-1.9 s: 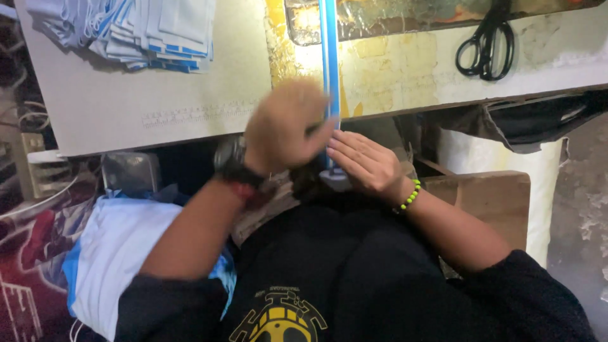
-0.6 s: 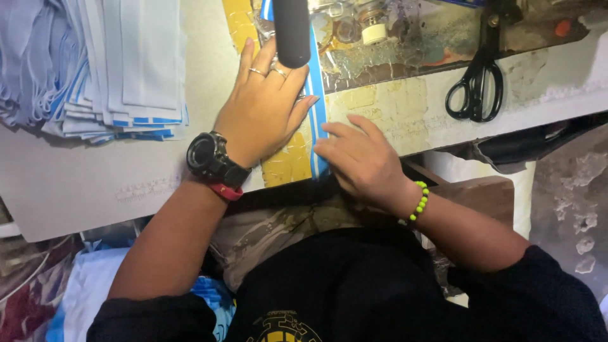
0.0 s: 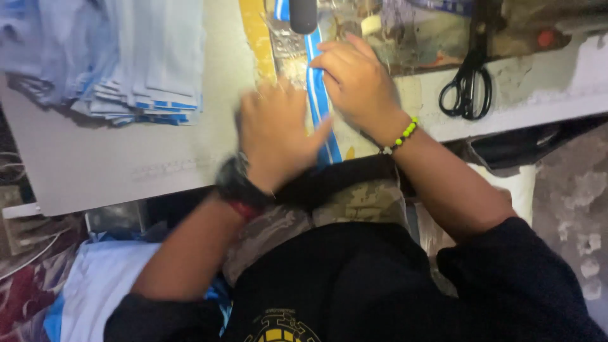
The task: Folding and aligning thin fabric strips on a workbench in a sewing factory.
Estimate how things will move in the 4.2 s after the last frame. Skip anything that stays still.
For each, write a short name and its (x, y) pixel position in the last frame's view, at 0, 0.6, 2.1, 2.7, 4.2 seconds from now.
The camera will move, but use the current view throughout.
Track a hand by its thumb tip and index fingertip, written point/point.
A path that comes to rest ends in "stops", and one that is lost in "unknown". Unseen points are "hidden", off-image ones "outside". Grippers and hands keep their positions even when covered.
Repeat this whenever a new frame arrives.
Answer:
blue and white fabric strip: (318, 95) (317, 136) (327, 115) (323, 114) (324, 119)
left hand: (331, 115)/(298, 110) (311, 183)/(313, 182) (329, 93)/(312, 59) (325, 93)/(309, 73) (332, 169)/(333, 176)
right hand: (329, 66)/(316, 69) (356, 190)/(355, 184) (342, 202)/(332, 191) (337, 121)/(321, 125) (345, 154)/(349, 139)

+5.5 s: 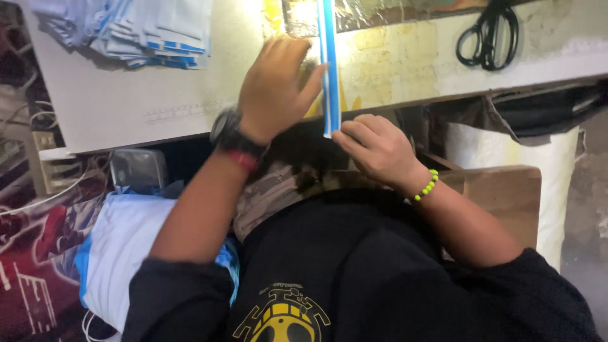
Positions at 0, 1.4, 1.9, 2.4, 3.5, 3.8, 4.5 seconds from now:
blue and white fabric strip: (330, 68) (325, 32) outside outside outside stops
blue and white fabric strip: hidden hidden hidden hidden outside outside (341, 153)
left hand: (325, 66)/(313, 53) (324, 39)/(318, 15) (310, 47)/(316, 27) (305, 2)/outside (161, 23)/(157, 27) (187, 20)/(189, 20) (308, 143)/(309, 134)
right hand: (344, 139)/(337, 134) (320, 64)/(323, 64) (320, 40)/(324, 29) (325, 16)/outside unknown

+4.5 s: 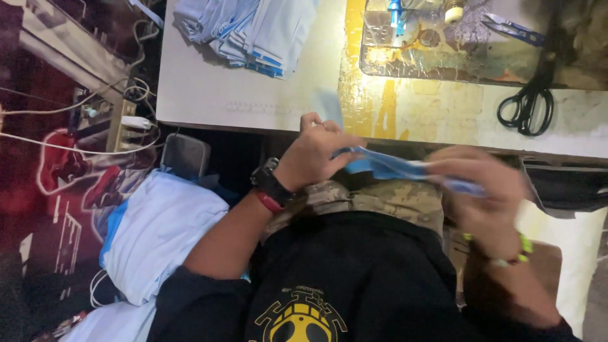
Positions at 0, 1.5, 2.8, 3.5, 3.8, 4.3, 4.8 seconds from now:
blue and white fabric strip: (389, 166) (387, 141) (391, 78) (389, 92) (390, 84) (390, 87) (382, 109)
left hand: (358, 156)/(362, 148) (389, 142)/(394, 147) (396, 46)/(383, 41) (391, 38)/(387, 35) (399, 52)/(389, 37) (400, 40)/(393, 24) (375, 174)/(377, 174)
right hand: (442, 179)/(430, 171) (372, 162)/(375, 158) (394, 111)/(386, 104) (405, 116)/(395, 101) (595, 104)/(596, 127) (361, 172)/(390, 184) (357, 218)/(364, 220)

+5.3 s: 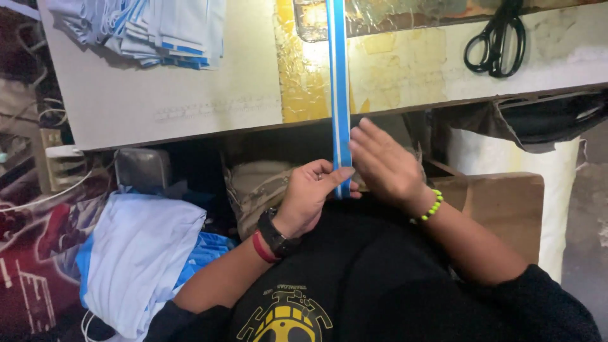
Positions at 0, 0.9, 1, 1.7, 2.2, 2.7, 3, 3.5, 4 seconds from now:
blue and white fabric strip: (339, 100) (342, 82) (344, 84) (339, 54) (337, 51) (328, 21) (343, 46) (337, 96) (338, 78)
left hand: (351, 169)/(348, 175) (341, 128)/(351, 85) (348, 74)/(340, 29) (342, 52)/(330, 13) (333, 41)/(330, 15) (327, 95)/(328, 71) (319, 153)/(320, 145) (341, 156)/(341, 163) (336, 115)/(326, 121)
right hand: (355, 160)/(346, 148) (356, 170)/(342, 157) (354, 169)/(343, 159) (345, 112)/(336, 113) (348, 54)/(334, 57) (354, 103)/(357, 88) (335, 135)/(346, 147) (356, 183)/(357, 175) (347, 162)/(332, 151)

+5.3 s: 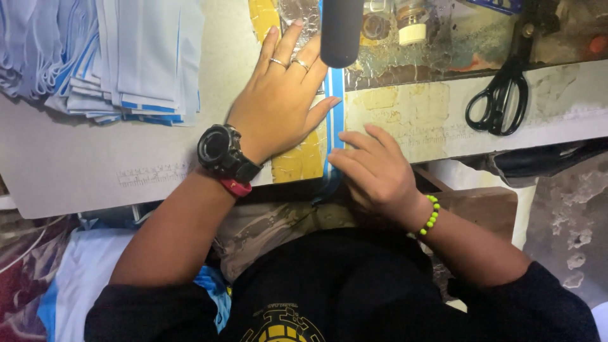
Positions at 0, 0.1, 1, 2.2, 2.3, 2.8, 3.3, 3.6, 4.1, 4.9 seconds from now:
blue and white fabric strip: (335, 119) (335, 118) (334, 100) (340, 151) (340, 146) (338, 132) (334, 104) (331, 104) (330, 56) (334, 103)
left hand: (338, 100)/(323, 67) (337, 100)/(322, 69) (338, 172)/(338, 163) (355, 128)/(341, 57) (353, 146)/(350, 86) (342, 109)/(327, 57) (338, 110)/(327, 67) (335, 103)/(326, 68) (345, 126)/(331, 120) (340, 191)/(339, 191)
right hand: (348, 161)/(333, 159) (344, 145)/(331, 147) (373, 158)/(372, 152) (350, 239)/(335, 222) (349, 240)/(335, 223) (352, 237)/(337, 222) (348, 175)/(333, 171) (348, 133)/(330, 134) (350, 91)/(333, 92) (343, 172)/(355, 162)

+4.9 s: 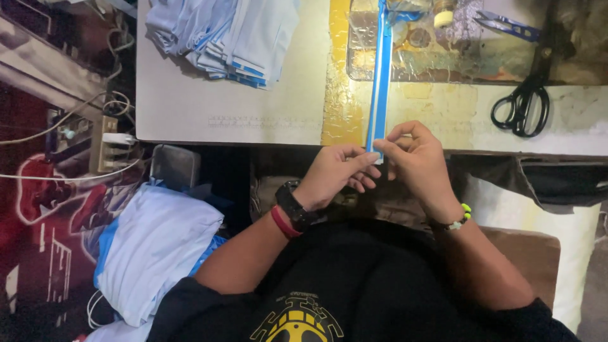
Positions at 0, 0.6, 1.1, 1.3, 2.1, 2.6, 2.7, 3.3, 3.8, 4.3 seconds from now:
blue and white fabric strip: (381, 84) (382, 86) (378, 105) (379, 109) (383, 85) (382, 99) (383, 99) (381, 94) (384, 71) (383, 36)
left hand: (376, 153)/(374, 161) (369, 155)/(369, 160) (367, 153)/(369, 163) (367, 155)/(371, 163) (374, 160)/(375, 161) (389, 110)/(391, 64) (379, 137)/(392, 98) (387, 98)/(380, 69) (380, 89)/(379, 71) (371, 90)/(384, 74)
right hand: (380, 142)/(391, 139) (381, 150)/(391, 147) (392, 152)/(395, 144) (392, 160)/(394, 150) (392, 164)/(380, 161) (383, 174)/(375, 166) (384, 176)/(379, 169) (379, 171)/(372, 163) (380, 110)/(378, 113) (374, 93)/(380, 88)

